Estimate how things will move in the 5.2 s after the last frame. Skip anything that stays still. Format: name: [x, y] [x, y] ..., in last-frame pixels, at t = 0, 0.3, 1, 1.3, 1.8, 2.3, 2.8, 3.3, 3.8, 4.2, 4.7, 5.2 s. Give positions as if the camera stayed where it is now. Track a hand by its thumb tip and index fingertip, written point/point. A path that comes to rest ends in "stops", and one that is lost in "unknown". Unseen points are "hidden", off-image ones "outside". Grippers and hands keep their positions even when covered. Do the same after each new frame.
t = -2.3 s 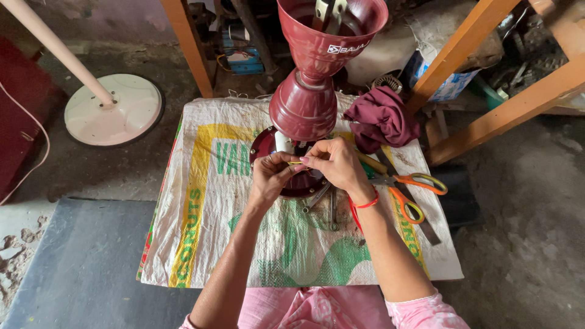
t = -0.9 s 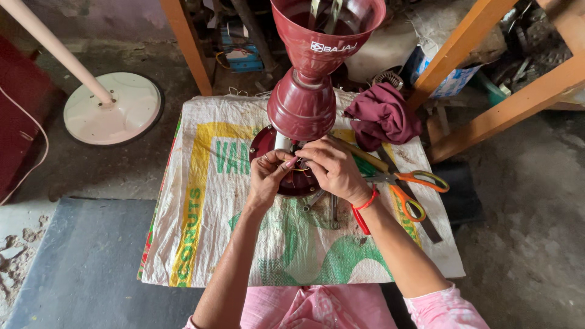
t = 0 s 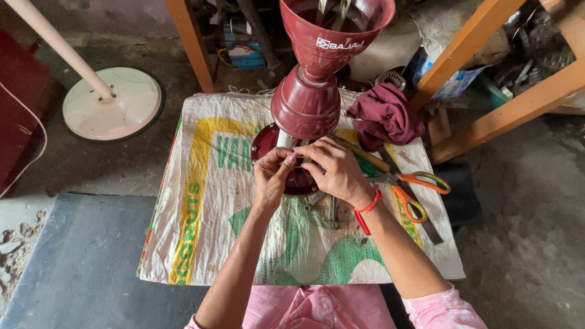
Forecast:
right hand: [305, 164]/[298, 151] [309, 157]/[297, 149] [299, 159]/[301, 156] [301, 156]/[305, 159] [299, 155]/[304, 160] [301, 156]/[306, 165] [309, 155]/[307, 147] [302, 161]/[301, 153] [302, 155]/[308, 155] [305, 154]/[313, 161] [305, 160]/[301, 152] [303, 158]/[304, 154]

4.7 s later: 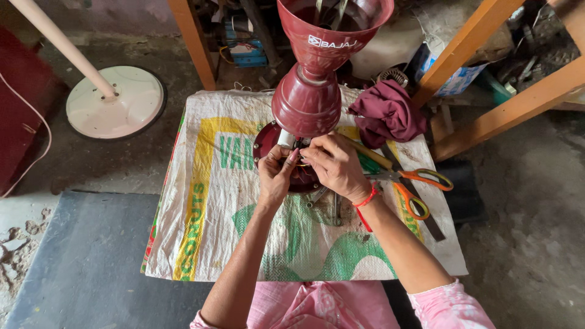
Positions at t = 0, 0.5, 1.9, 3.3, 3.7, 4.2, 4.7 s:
right hand: [307, 158]/[303, 150] [304, 157]/[305, 152] [308, 159]/[301, 149] [312, 158]/[304, 152] [300, 148]/[306, 156] [313, 157]/[298, 149] [309, 159]/[302, 152]

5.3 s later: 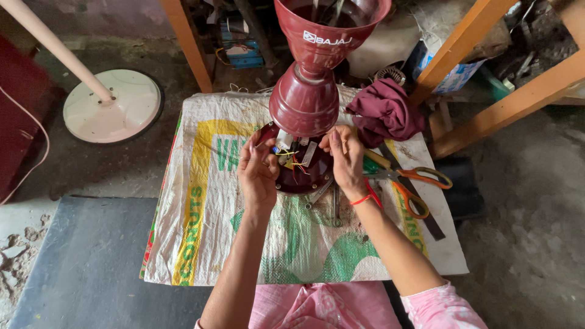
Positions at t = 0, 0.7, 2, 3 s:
left hand: [256, 150]/[257, 138] [283, 177]/[279, 163] [285, 172]/[284, 164] [291, 174]/[289, 164]
right hand: [332, 134]/[326, 137] [316, 150]/[317, 138] [305, 167]/[309, 157] [312, 143]/[313, 141]

